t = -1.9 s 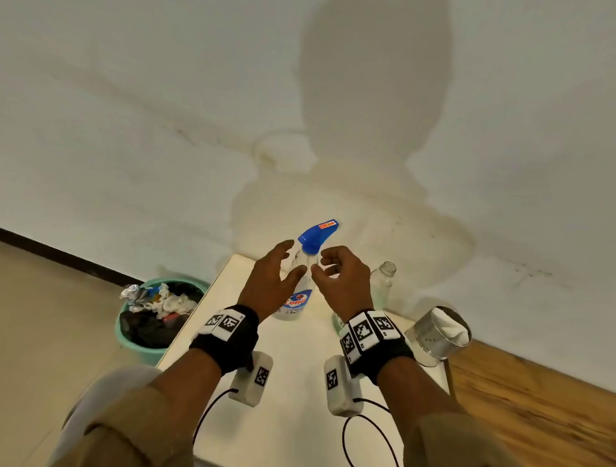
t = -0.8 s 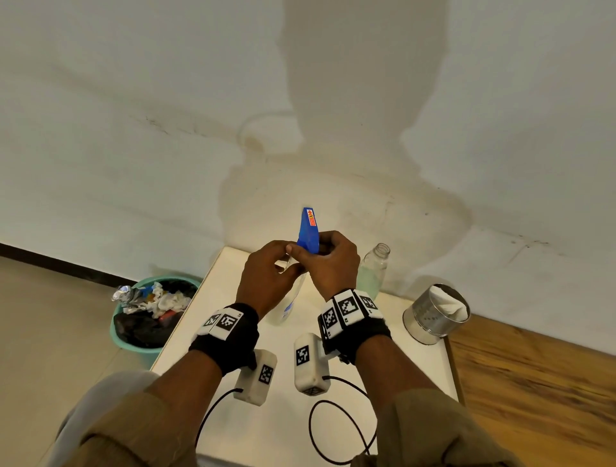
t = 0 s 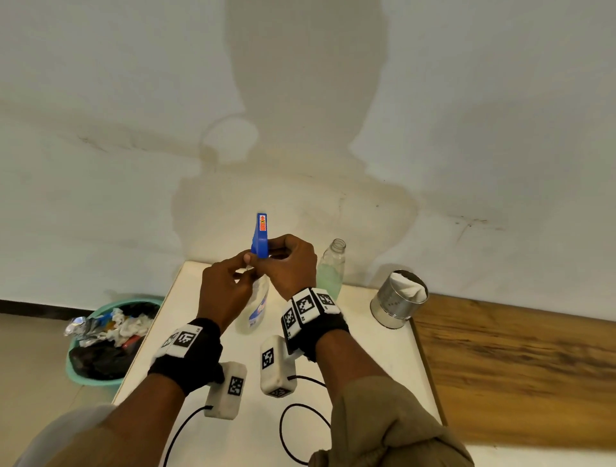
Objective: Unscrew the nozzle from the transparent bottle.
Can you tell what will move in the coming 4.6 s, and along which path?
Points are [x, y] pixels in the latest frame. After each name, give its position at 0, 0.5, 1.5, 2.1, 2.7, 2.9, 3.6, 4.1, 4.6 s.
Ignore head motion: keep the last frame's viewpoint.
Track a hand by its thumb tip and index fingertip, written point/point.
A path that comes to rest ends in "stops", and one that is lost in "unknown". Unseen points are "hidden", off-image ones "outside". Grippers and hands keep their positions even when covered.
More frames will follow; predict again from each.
left hand: [255, 267]/[258, 251] [256, 275]/[257, 253] [260, 273]/[262, 256] [262, 270]/[258, 255] [264, 268]/[258, 254] stops
right hand: [248, 254]/[265, 244] [250, 251]/[268, 246] [249, 253]/[260, 245] [262, 257]/[271, 247] [281, 256]/[274, 237] [292, 221]/[284, 222] [265, 219]/[263, 206] [271, 235]/[255, 225] [264, 230]/[244, 225]

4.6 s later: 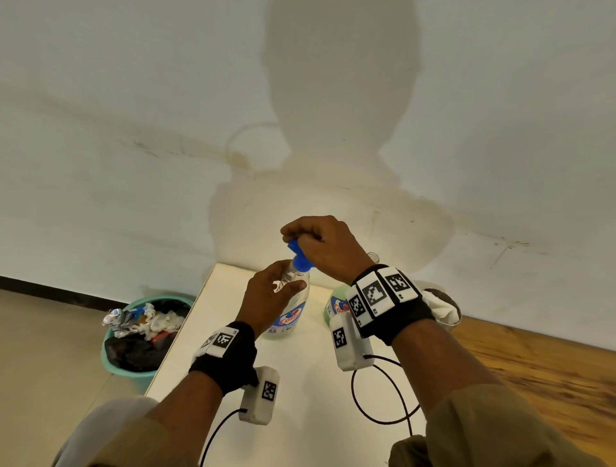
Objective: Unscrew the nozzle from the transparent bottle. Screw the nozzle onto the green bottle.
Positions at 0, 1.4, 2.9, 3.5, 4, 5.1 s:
blue spray nozzle: [299, 253] [303, 237] [521, 129] [507, 161] [488, 156] [383, 284]
bottle of green liquid: [337, 303] [337, 303] [337, 303] [361, 303] [362, 303] [361, 356]
left hand: [301, 277]/[293, 264] [303, 280]/[293, 263] [382, 278]/[371, 245] [383, 276]/[369, 263] [383, 276]/[370, 262] [390, 314]/[383, 291]
right hand: [303, 239]/[283, 233] [296, 248]/[307, 238] [492, 152]/[492, 149] [484, 179]/[486, 179] [466, 178]/[469, 173] [379, 301]/[381, 282]

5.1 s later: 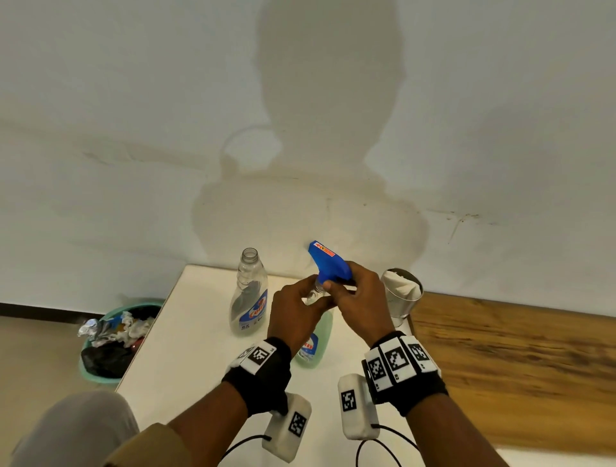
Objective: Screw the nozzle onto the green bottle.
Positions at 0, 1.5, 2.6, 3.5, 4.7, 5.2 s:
blue spray nozzle: [330, 264] [328, 275] [331, 277] [320, 275] [323, 281] [323, 269]
left hand: [336, 291]/[331, 271] [326, 300]/[319, 277] [331, 302]/[321, 277] [335, 302]/[312, 283] stops
right hand: [326, 281]/[328, 262] [313, 289]/[336, 287] [317, 286]/[336, 263] [323, 274]/[319, 255] [323, 256]/[322, 255] [317, 271]/[344, 278]

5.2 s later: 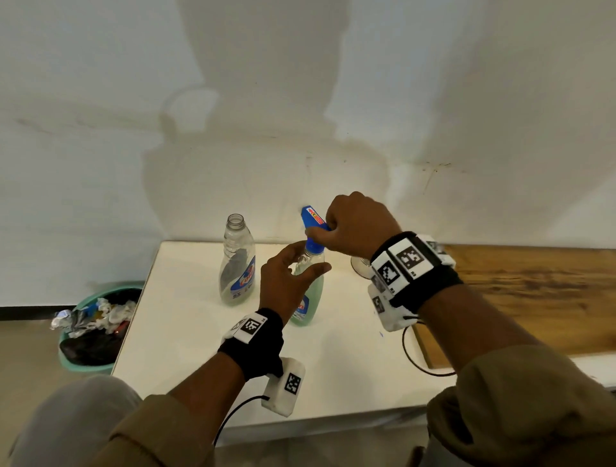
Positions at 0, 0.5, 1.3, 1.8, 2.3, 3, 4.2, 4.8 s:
blue spray nozzle: [315, 227] [316, 234] [316, 235] [316, 235] [316, 226] [314, 228] [316, 239] [330, 243]
bottle of green liquid: [308, 293] [308, 294] [308, 293] [308, 293] [308, 293] [310, 291] [303, 301] [314, 311]
left hand: [327, 261]/[305, 244] [327, 261]/[307, 243] [327, 260]/[307, 242] [327, 260]/[306, 244] [324, 259]/[303, 241] [322, 268]/[309, 249] [323, 271]/[320, 257] [329, 282]/[334, 265]
right hand: [308, 230]/[336, 234] [331, 239]/[308, 222] [325, 233]/[310, 216] [318, 240]/[319, 222] [308, 233]/[323, 223] [307, 233]/[318, 228] [308, 255]/[311, 241] [311, 257]/[321, 243]

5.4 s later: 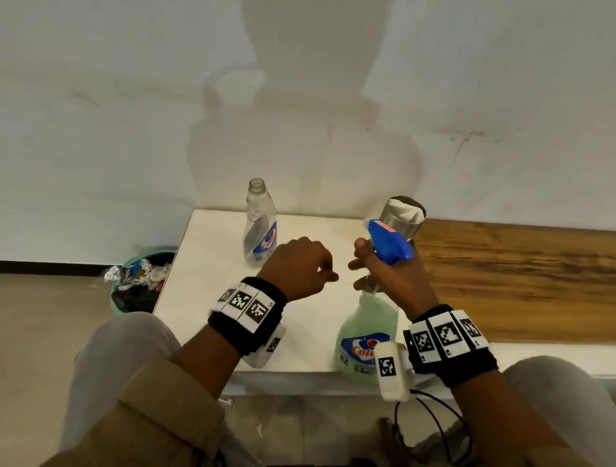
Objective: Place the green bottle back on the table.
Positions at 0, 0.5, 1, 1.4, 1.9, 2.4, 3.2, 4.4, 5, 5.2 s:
blue spray nozzle: [389, 244] [372, 273] [371, 278] [373, 281] [378, 280] [373, 283] [371, 284] [411, 189] [368, 150] [368, 149]
bottle of green liquid: [367, 337] [378, 367] [383, 374] [389, 377] [395, 375] [394, 376] [397, 382] [386, 267] [349, 208] [348, 208]
left hand: [338, 273]/[335, 271] [303, 246]/[297, 251] [297, 247]/[290, 252] [298, 250]/[291, 255] [300, 249]/[293, 254] [299, 252]/[293, 256] [309, 262]/[312, 254] [318, 273]/[319, 260] [312, 268]/[314, 254] [313, 270]/[315, 257]
right hand: [357, 240]/[360, 251] [353, 271]/[360, 289] [351, 278]/[360, 294] [352, 282]/[367, 294] [356, 284]/[372, 293] [349, 294]/[363, 300] [351, 287]/[371, 299] [376, 188]/[380, 199] [340, 157]/[349, 153] [342, 170]/[353, 163]

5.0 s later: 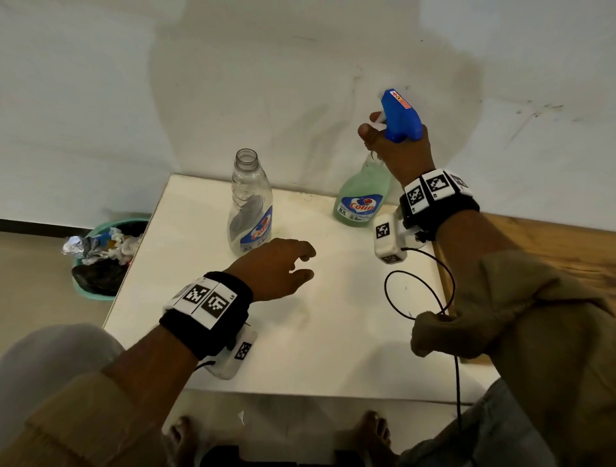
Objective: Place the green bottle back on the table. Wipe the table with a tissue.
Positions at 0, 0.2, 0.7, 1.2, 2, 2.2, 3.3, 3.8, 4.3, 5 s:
white tissue: hidden hidden [434, 201] [430, 197] [426, 196] [426, 196] [425, 196] [429, 199] [436, 194] [434, 163]
left hand: [313, 272]/[317, 253] [314, 274]/[317, 256] [314, 240]/[314, 241] [301, 240]/[286, 255] [306, 248]/[294, 257] [306, 250]/[293, 258] [308, 254]/[296, 260] [311, 257]/[299, 262] [324, 265]/[313, 271] [351, 244]/[344, 226]
right hand: [363, 125]/[374, 121] [364, 144]/[379, 135] [459, 199]/[453, 194] [442, 209]/[437, 202] [439, 206]/[435, 202] [439, 205]/[437, 204] [435, 206]/[437, 200] [444, 196]/[441, 196] [466, 181]/[459, 181] [491, 136]/[484, 132]

